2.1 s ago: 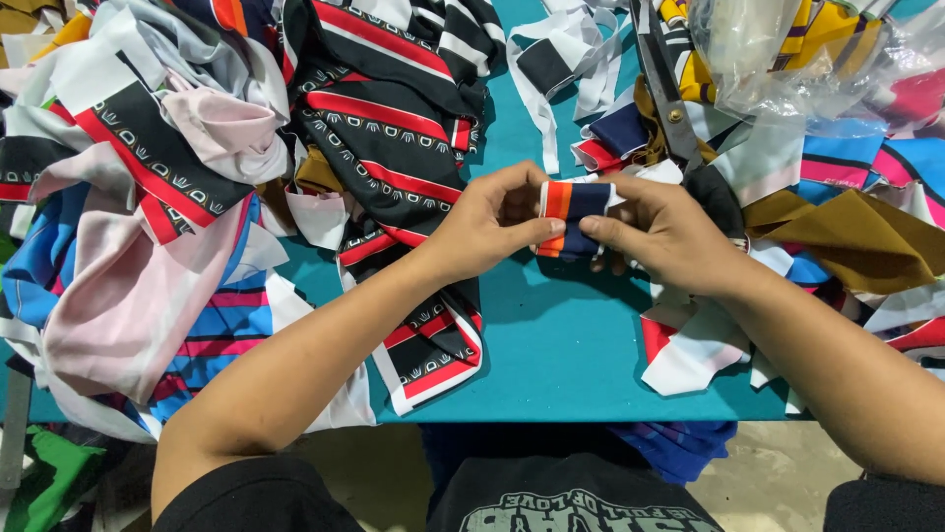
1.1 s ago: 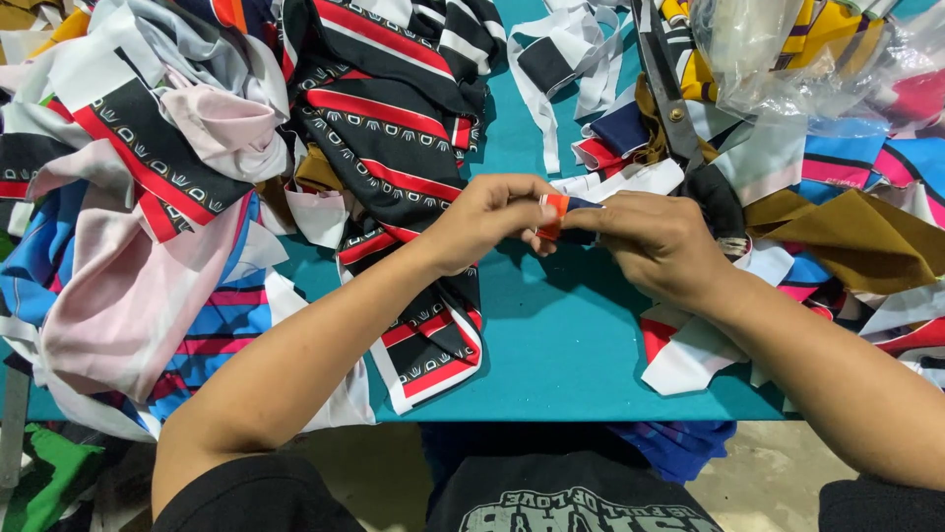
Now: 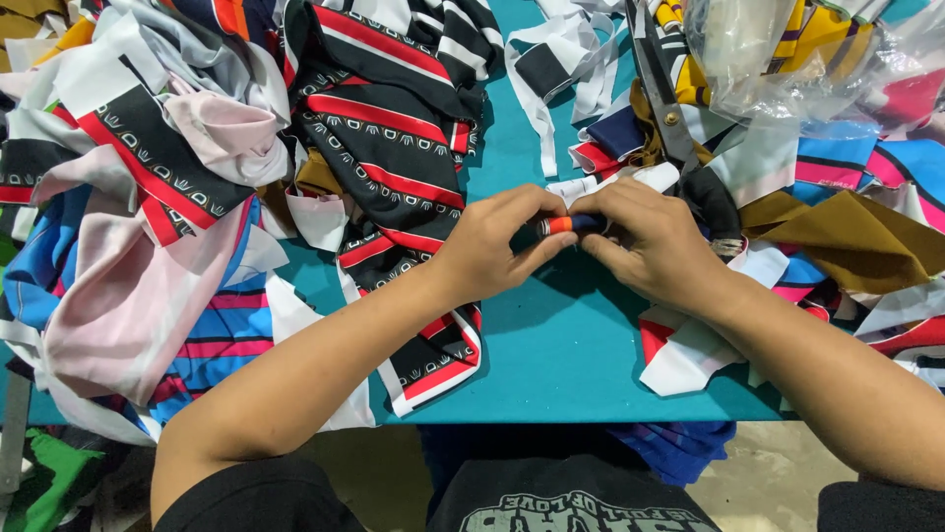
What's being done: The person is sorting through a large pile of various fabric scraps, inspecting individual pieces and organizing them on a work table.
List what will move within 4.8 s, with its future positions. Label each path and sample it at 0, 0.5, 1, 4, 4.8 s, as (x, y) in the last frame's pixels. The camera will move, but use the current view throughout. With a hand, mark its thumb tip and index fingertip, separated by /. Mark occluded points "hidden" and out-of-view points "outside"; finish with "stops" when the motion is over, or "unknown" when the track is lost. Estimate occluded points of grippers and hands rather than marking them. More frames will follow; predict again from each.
pale pink and white fabric scrap: (691, 353) (691, 353) (691, 353) (691, 353) (765, 376)
left hand: (572, 233)/(567, 215) (562, 234)/(556, 212) (588, 259)/(588, 184) (572, 239)/(566, 241) (809, 356)/(907, 324)
right hand: (579, 234)/(566, 211) (575, 245)/(564, 229) (573, 241)/(568, 232) (906, 43)/(933, 75) (895, 358)/(900, 350)

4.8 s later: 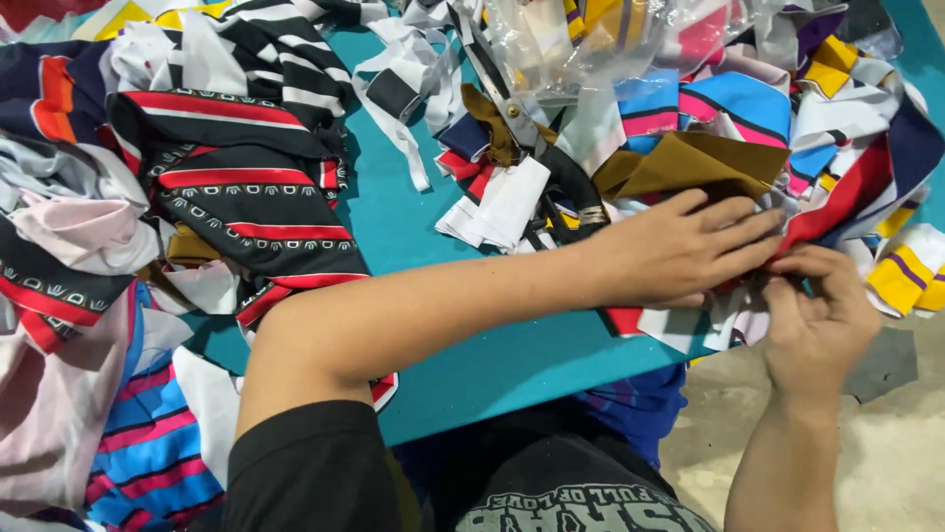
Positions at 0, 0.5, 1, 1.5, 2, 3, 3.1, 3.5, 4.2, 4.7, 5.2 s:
red and white fabric strip with black stripe: (499, 205) (499, 205) (501, 206) (468, 224) (450, 202) (438, 229) (427, 216) (460, 212) (436, 212) (469, 226) (446, 221)
pale pink and white fabric scrap: (667, 322) (617, 285) (576, 294) (542, 288) stops
left hand: (709, 291)/(772, 241) (654, 230)/(662, 225) (496, 208)/(480, 181) (463, 220)/(455, 219) (445, 217)/(443, 204) (395, 174)/(398, 192) (370, 152)/(377, 184) (395, 159)/(392, 135) (401, 177)/(375, 139) (456, 225)/(443, 192) (431, 230)/(411, 183)
right hand: (779, 274)/(779, 265) (699, 275)/(744, 236) (593, 269)/(569, 242) (575, 210)/(559, 169) (454, 224)/(432, 204) (453, 272)/(454, 280) (451, 261)/(445, 271) (491, 223)/(449, 185) (484, 254)/(457, 235) (484, 243)/(448, 214) (476, 266)/(473, 261)

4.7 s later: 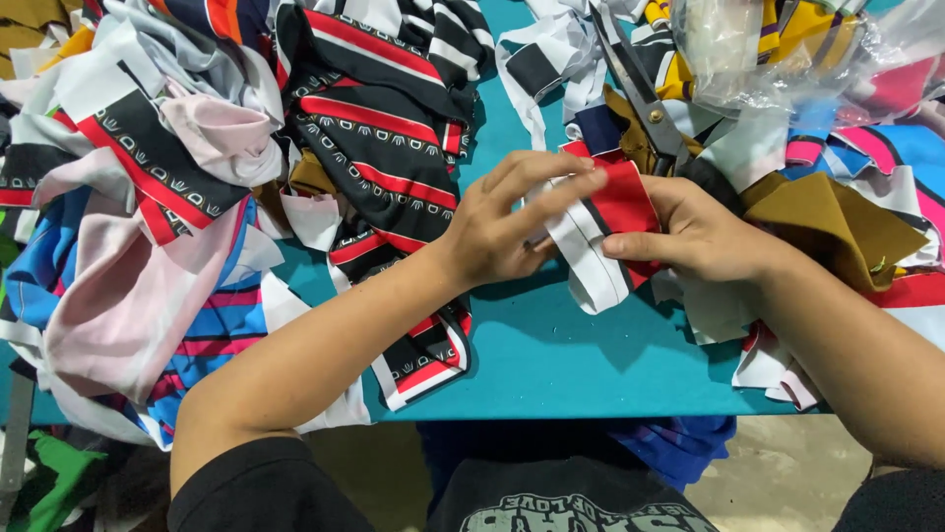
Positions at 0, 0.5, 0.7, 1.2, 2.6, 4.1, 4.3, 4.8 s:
red and white fabric strip with black stripe: (602, 225) (589, 214) (565, 178) (599, 231) (553, 246) (562, 259) (566, 245) (569, 243)
left hand: (583, 220)/(594, 183) (577, 219)/(577, 167) (519, 142)/(518, 104) (567, 204)/(599, 128) (509, 232)/(550, 186) (558, 250)/(571, 236) (580, 231)/(580, 222) (583, 222)/(574, 206)
right hand: (608, 246)/(574, 207) (594, 267)/(587, 261) (608, 248)/(589, 222) (604, 232)/(594, 218) (595, 258)/(586, 256) (591, 233)/(583, 166) (588, 225)/(588, 175) (594, 211)/(580, 209)

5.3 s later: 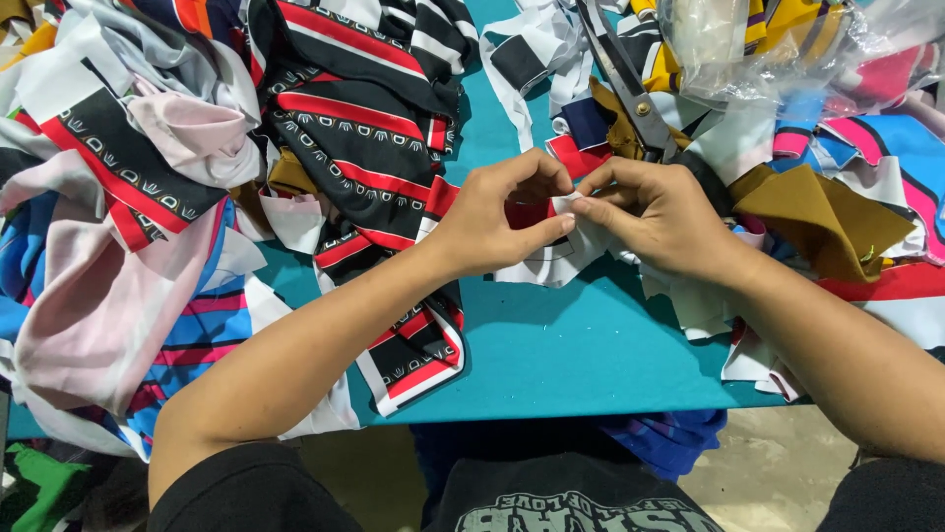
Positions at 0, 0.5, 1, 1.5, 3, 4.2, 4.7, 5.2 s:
red and white fabric strip with black stripe: (558, 236) (555, 226) (551, 228) (570, 178) (559, 183) (504, 167) (546, 187) (606, 189)
left hand: (575, 219)/(571, 191) (558, 177)/(565, 173) (565, 182)/(569, 181) (520, 178)/(515, 177) (393, 233)/(403, 211) (370, 117)/(345, 84) (497, 122)/(483, 75) (616, 177)/(602, 124)
right hand: (577, 198)/(566, 195) (571, 217)/(565, 189) (573, 204)/(560, 200) (686, 121)/(668, 135) (731, 111)/(722, 87) (660, 144)/(664, 144) (621, 166)/(624, 178) (621, 167)/(619, 176)

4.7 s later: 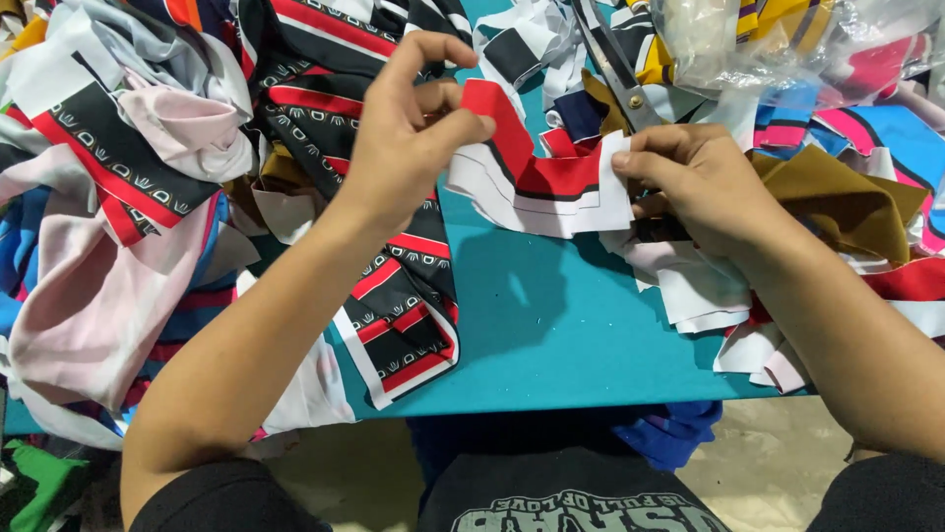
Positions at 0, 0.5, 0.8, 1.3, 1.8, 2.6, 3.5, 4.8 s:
red and white fabric strip with black stripe: (539, 180) (599, 182) (604, 181) (601, 185) (585, 199) (580, 187) (556, 177) (558, 207)
left hand: (488, 115)/(474, 68) (608, 170)/(594, 117) (623, 172)/(609, 126) (608, 178)/(602, 131) (581, 191)/(591, 181) (557, 199)/(598, 158) (504, 168)/(508, 152) (563, 227)/(554, 217)
right hand: (614, 160)/(618, 172) (614, 161)/(613, 169) (614, 154)/(617, 170) (606, 172)/(607, 177) (620, 169)/(618, 177) (607, 189)/(600, 172) (606, 184)/(590, 171) (575, 202)/(553, 192)

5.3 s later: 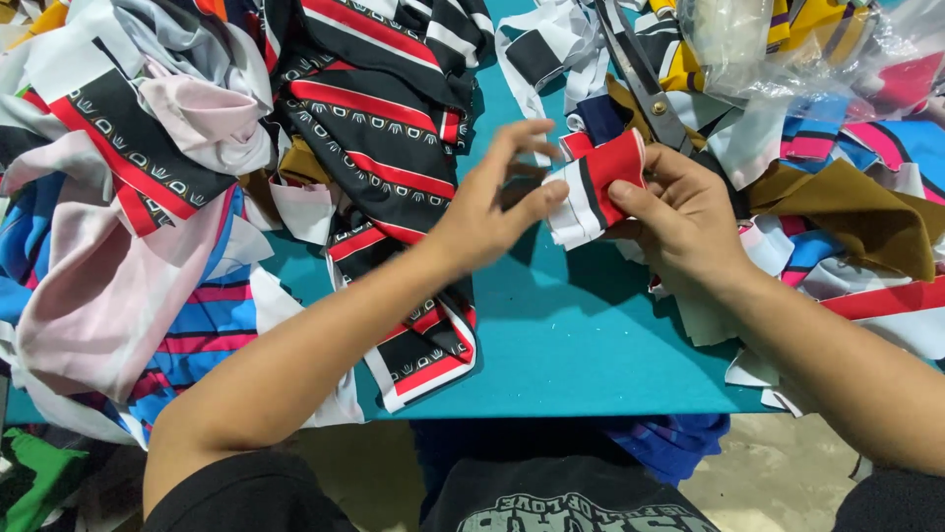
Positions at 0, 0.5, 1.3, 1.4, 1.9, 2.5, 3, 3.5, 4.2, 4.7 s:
red and white fabric strip with black stripe: (596, 189) (573, 210) (578, 207) (576, 210) (577, 210) (568, 207) (574, 207) (584, 197) outside hidden
left hand: (564, 198)/(566, 144) (551, 204)/(557, 190) (557, 199)/(559, 186) (559, 196)/(559, 187) (550, 197)/(552, 192) (547, 209)/(554, 188) (565, 213)/(570, 188) (567, 210)/(579, 197) (570, 213)/(572, 219) (568, 212)/(569, 220)
right hand: (616, 181)/(607, 159) (584, 215)/(582, 194) (602, 198)/(584, 183) (601, 208)/(580, 183) (611, 204)/(575, 182) (606, 223)/(559, 214) (588, 223)/(574, 193) (610, 200)/(596, 184) outside unknown

